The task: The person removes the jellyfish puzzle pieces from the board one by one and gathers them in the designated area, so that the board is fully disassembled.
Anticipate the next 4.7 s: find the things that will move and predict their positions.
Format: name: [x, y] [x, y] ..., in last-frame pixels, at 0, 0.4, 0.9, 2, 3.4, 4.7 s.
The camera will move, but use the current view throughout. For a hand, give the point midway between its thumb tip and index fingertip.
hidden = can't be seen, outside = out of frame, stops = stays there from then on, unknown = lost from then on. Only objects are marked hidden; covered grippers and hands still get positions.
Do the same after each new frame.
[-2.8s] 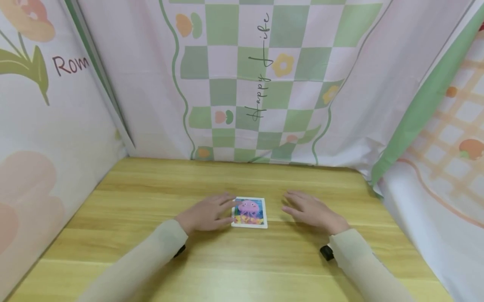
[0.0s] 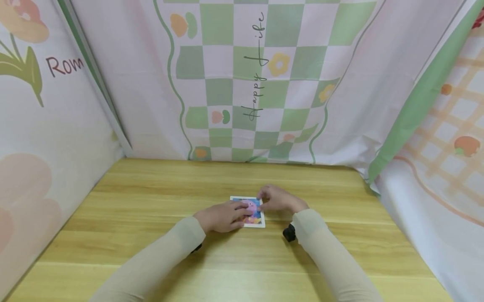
blue and pink corner puzzle piece: [256, 202] [256, 201] [260, 198] [323, 205] [327, 206] hidden
right hand: [268, 204] [269, 204] [271, 200] [333, 203] [337, 202] [320, 195]

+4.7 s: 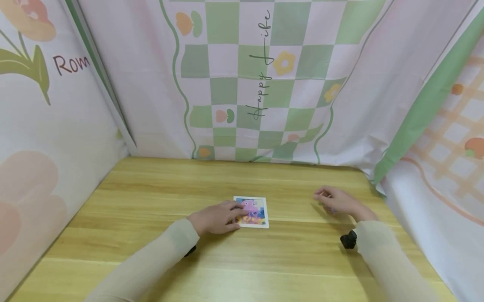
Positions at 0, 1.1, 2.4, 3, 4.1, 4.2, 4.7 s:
pink jellyfish head puzzle piece: [250, 203] [250, 203] [250, 202] [255, 200] [311, 206] [314, 206] [319, 206]
right hand: [324, 196] [264, 203] [262, 202] [265, 200] [322, 203] [325, 204] [329, 206]

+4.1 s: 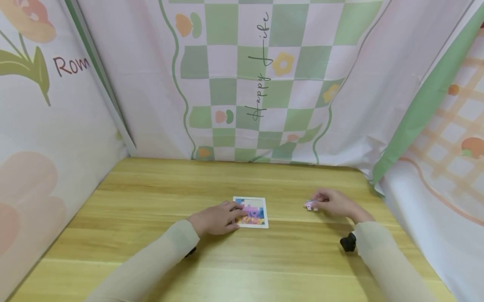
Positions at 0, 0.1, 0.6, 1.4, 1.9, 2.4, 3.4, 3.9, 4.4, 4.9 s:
right hand: [321, 203] [324, 203] [328, 206] [327, 205] [322, 203] [300, 201] [253, 203] stops

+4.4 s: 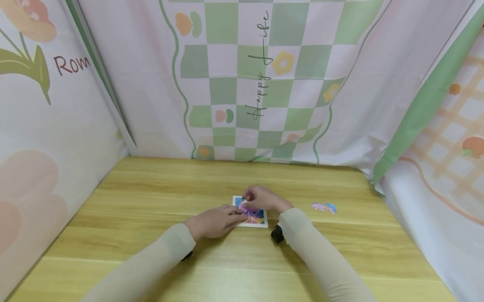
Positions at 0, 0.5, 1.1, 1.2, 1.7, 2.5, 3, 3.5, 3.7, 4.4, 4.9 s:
light blue corner puzzle piece: [239, 201] [240, 201] [240, 200] [240, 200] [262, 199] [299, 202] [303, 204] [303, 205] [302, 204] hidden hidden
right hand: [252, 202] [252, 201] [251, 198] [252, 198] [274, 196] [310, 200] [312, 202] [312, 203] [311, 201] [296, 203] [275, 208]

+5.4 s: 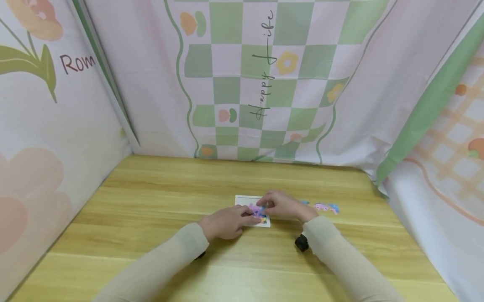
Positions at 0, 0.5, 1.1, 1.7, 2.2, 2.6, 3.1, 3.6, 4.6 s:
pink and dark blue puzzle piece: [261, 211] [261, 210] [261, 209] [265, 205] [289, 206] [310, 209] [334, 216] [336, 218] [336, 220]
right hand: [269, 210] [270, 210] [270, 208] [275, 205] [298, 206] [320, 207] [342, 215] [344, 216] [346, 214]

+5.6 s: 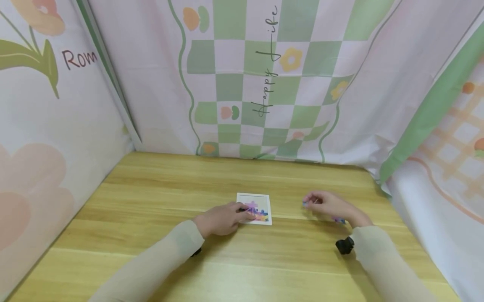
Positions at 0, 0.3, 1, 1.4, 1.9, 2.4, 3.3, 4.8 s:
purple tentacle puzzle piece: [253, 207] [253, 207] [253, 207] [253, 208] [253, 206] [261, 203] [308, 207] [324, 216]
right hand: [315, 204] [301, 203] [267, 205] [263, 207] [263, 205] [269, 201] [317, 204] [332, 212]

